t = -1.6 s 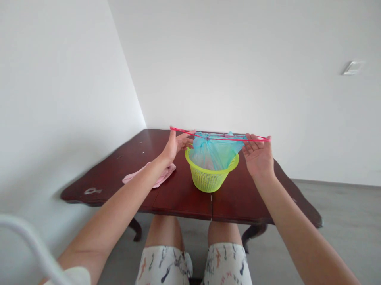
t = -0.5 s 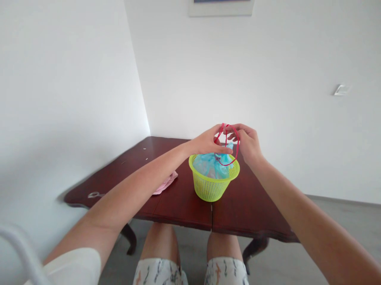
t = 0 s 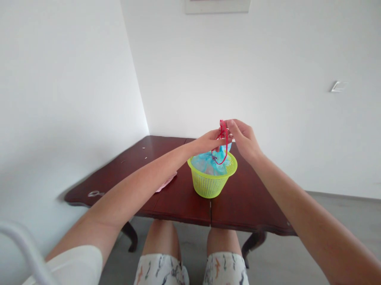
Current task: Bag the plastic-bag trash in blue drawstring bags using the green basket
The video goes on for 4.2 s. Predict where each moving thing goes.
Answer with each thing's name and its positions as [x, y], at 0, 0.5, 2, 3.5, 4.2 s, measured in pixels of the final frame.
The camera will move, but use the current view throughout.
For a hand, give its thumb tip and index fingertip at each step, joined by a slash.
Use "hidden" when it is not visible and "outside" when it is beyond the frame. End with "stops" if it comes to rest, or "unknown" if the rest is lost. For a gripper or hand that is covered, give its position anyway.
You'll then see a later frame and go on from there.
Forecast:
left hand: [236, 141]/[232, 140] [220, 112]/[222, 136] [225, 125]/[221, 138] [222, 142]/[221, 147] [203, 130]/[209, 137]
right hand: [225, 121]/[221, 129] [210, 148]/[217, 138] [225, 135]/[222, 134] unknown

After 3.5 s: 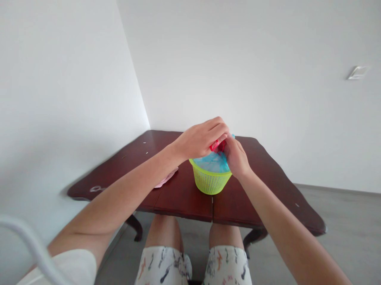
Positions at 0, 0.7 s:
left hand: [224, 137]/[223, 142] [203, 124]/[211, 131]

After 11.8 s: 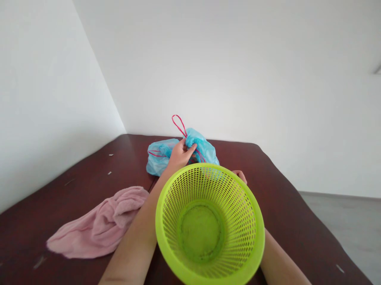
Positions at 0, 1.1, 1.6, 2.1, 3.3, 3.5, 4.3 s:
left hand: [198, 144]/[195, 144] [205, 151]/[208, 150] [204, 153]/[209, 149] [198, 141]/[195, 143] [197, 141]/[195, 143] [188, 134]/[187, 138] [175, 126]/[175, 127]
right hand: [228, 174]/[232, 180] [211, 150]/[213, 148] [210, 151]/[212, 152] [220, 147]/[222, 151] [218, 147]/[219, 151] [227, 144]/[226, 149] [263, 145]/[258, 150]

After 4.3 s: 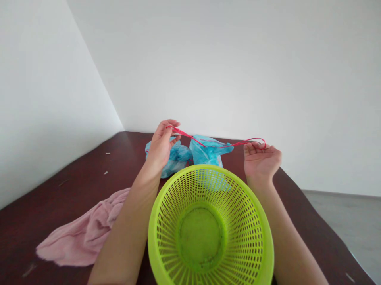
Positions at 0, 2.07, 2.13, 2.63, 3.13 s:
left hand: [172, 124]/[173, 125] [211, 150]/[206, 158] [211, 150]/[206, 157] [208, 145]/[203, 153] [193, 133]/[189, 140]
right hand: [269, 144]/[264, 150] [220, 149]/[221, 151] [222, 148]/[223, 148] [220, 150]/[214, 152] [218, 157]/[218, 170]

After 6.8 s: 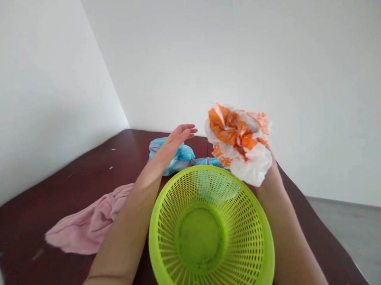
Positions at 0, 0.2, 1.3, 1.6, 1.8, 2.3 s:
crumpled white and orange plastic bag: hidden [232, 142] [215, 142] [227, 155] [230, 155] [239, 164]
left hand: [190, 134]/[196, 129] [201, 146]/[201, 120] [203, 146]/[201, 127] [220, 169]/[222, 143] [220, 172]/[221, 149] [219, 178]/[230, 158]

